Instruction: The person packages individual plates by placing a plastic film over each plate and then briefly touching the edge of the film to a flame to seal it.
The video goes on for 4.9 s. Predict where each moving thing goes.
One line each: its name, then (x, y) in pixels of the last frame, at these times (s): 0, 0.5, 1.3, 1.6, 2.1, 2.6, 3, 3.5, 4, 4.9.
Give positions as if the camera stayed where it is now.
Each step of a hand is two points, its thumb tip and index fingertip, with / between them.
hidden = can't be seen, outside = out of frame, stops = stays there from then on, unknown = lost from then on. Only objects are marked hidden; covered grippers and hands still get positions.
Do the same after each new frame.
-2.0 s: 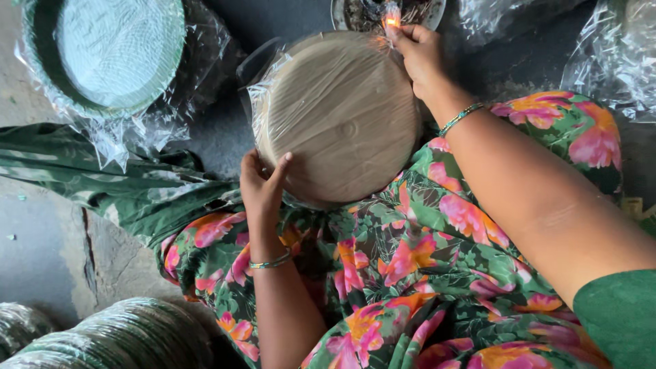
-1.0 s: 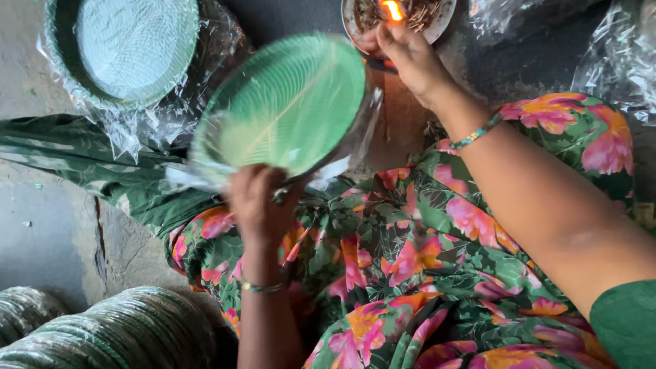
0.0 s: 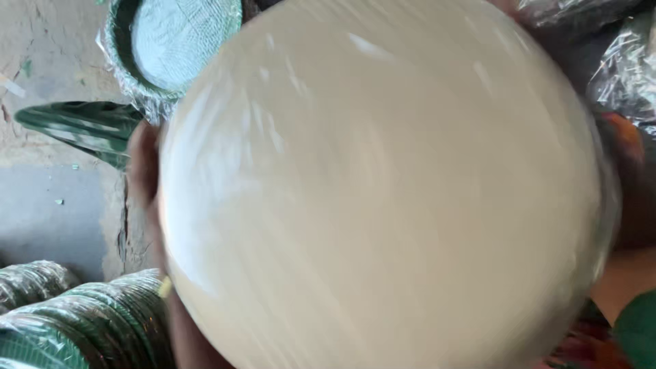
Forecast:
plastic-wrapped green leaf-print plate pack: (384, 184) (354, 118) (352, 122) (343, 144) (358, 151) (372, 113) (343, 143) (75, 277) outside outside
plastic-wrapped green leaf-print plate pack: (174, 36) (174, 36) (174, 36) (174, 36) (174, 36) (174, 36) (174, 36) (174, 36) (174, 36) (167, 60)
left hand: (178, 167)/(187, 165) (251, 101)/(252, 99) (270, 99)/(269, 104) (272, 100)/(269, 94) (312, 77)/(312, 79) (311, 139)/(307, 146) (285, 159)/(249, 138) outside outside (90, 88)/(72, 79)
right hand: (414, 82)/(410, 81) (420, 42)/(428, 39) (415, 54)/(422, 39) (393, 101)/(379, 96) (367, 92)/(373, 85) (431, 41)/(430, 45) (406, 93)/(388, 75) (163, 288)/(136, 296) (87, 363)/(28, 363) (309, 142)/(303, 131)

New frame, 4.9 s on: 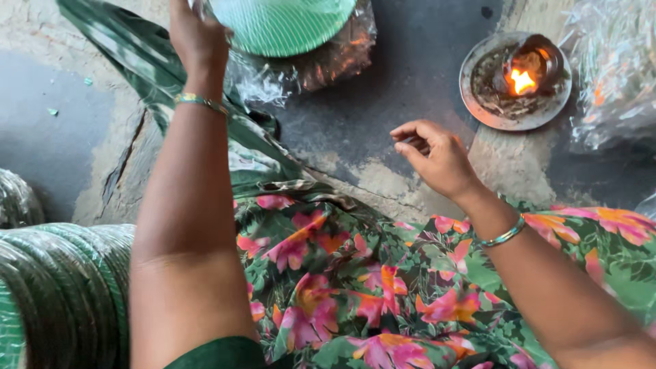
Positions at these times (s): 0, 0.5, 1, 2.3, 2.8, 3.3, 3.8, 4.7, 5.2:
plastic-wrapped green leaf-print plate pack: (282, 12) (387, 12) (411, 120) (404, 144) (405, 32) (424, 148) (422, 156) (472, 198) (434, 157)
left hand: (197, 8)/outside outside (242, 55)/(261, 45) (339, 204)/(336, 193) (324, 84)/(323, 87) (379, 75)/(377, 74) (408, 75)/(400, 78) (369, 125)/(380, 127) (378, 172)/(362, 160)
right hand: (399, 147)/(397, 134) (443, 134)/(456, 88) (577, 92)/(583, 90) (518, 168)/(514, 156) (472, 117)/(466, 120) (501, 105)/(510, 106) (507, 108)/(521, 108) (419, 153)/(414, 146) (525, 97)/(518, 97)

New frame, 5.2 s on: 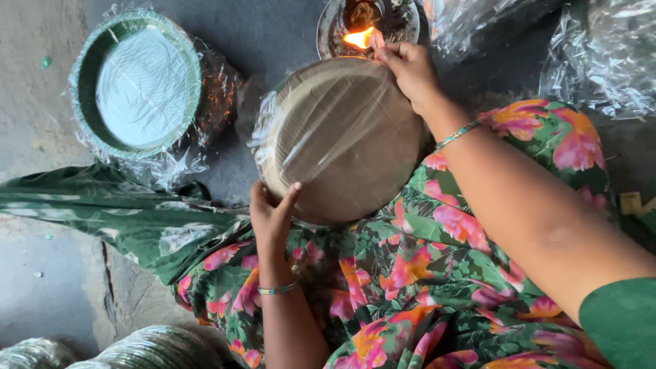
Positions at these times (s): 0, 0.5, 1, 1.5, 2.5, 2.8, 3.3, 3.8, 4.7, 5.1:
plastic-wrapped green leaf-print plate pack: (343, 140) (332, 141) (292, 178) (286, 127) (205, 81) (295, 144) (343, 121) (309, 153) (329, 142) (327, 126)
left hand: (294, 187)/(278, 184) (284, 179)/(265, 174) (257, 218)/(208, 193) (272, 197)/(233, 179) (168, 169)/(171, 166) (195, 151)/(194, 149) (256, 112)/(256, 118) (215, 128)/(211, 126) (239, 144)/(251, 157) (269, 160)/(262, 171)
right hand: (377, 47)/(374, 49) (376, 49)/(377, 57) (357, 139)/(355, 120) (362, 123)/(364, 116) (346, 74)/(337, 82) (342, 75)/(352, 66) (383, 41)/(394, 35) (349, 100)/(337, 92) (348, 49)/(355, 50) (372, 47)/(374, 49)

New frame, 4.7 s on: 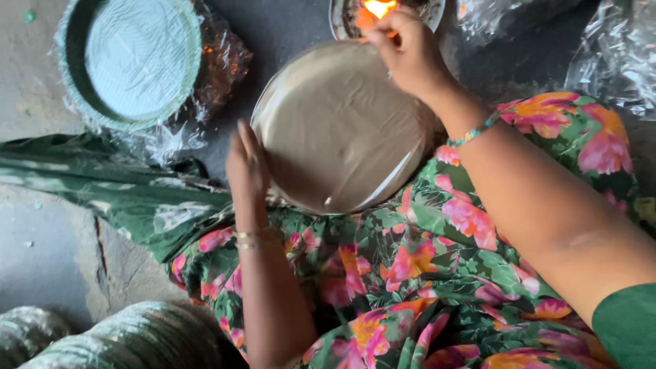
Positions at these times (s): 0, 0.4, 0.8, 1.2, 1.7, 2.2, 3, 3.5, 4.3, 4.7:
plastic-wrapped green leaf-print plate pack: (341, 127) (337, 111) (249, 198) outside outside outside stops
plastic-wrapped green leaf-print plate pack: (130, 56) (130, 56) (130, 56) (130, 56) (130, 56) (130, 56) (112, 85) (14, 67) (220, 101) (275, 113)
left hand: (246, 122)/(256, 136) (274, 142)/(266, 153) (232, 223)/(158, 208) outside outside (173, 149)/(112, 142) (86, 126)/(93, 124) outside (143, 209)/(131, 206) (229, 166)/(207, 179)
right hand: (368, 30)/(375, 32) (390, 32)/(391, 34) (340, 164)/(317, 141) (93, 356)/outside (81, 326)/(41, 342) (231, 147)/(217, 140) (275, 138)/(268, 132) (271, 123)/(264, 84) (349, 75)/(346, 70) (337, 116)/(358, 81)

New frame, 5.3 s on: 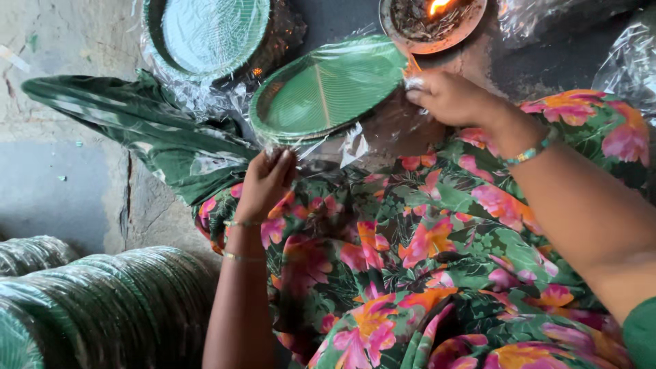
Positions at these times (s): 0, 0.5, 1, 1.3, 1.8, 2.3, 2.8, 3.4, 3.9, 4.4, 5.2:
plastic-wrapped green leaf-print plate pack: (330, 90) (430, 169) (356, 101) (376, 89) (382, 92) (401, 99) (420, 98) (381, 98) (365, 102) (325, 80) (361, 156)
left hand: (289, 150)/(292, 156) (199, 87)/(196, 90) (262, 66)/(258, 68) (302, 31)/(299, 36) (311, 36)/(304, 43) (286, 84)/(284, 83) (224, 113)/(242, 109) (325, 133)/(303, 125) (283, 140)/(260, 119) (325, 158)/(314, 124) (212, 172)/(213, 170)
right hand: (405, 97)/(407, 96) (395, 55)/(390, 52) (394, 47)/(408, 38) (414, 35)/(412, 27) (427, 25)/(440, 25) (356, 89)/(355, 84) (349, 81)/(334, 76) (438, 26)/(436, 34) (412, 81)/(417, 71) (391, 69)/(388, 67) (481, 90)/(467, 65)

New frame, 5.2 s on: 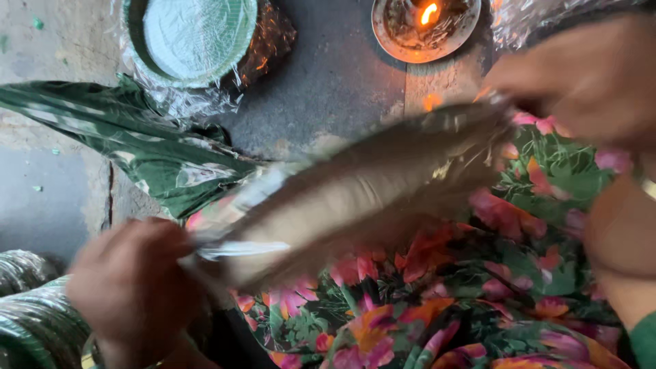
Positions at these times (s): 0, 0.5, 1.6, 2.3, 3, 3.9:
plastic-wrapped green leaf-print plate pack: (354, 195) (318, 70) (354, 131) (385, 110) (349, 148) outside
left hand: (208, 203)/(210, 201) (192, 91)/(197, 99) (274, 85)/(270, 85) (295, 113)/(304, 129) (283, 159)/(251, 123) outside
right hand: (476, 114)/(460, 89) (414, 31)/(412, 45) (389, 77)/(375, 81) (427, 27)/(428, 31) (432, 126)/(437, 107) outside

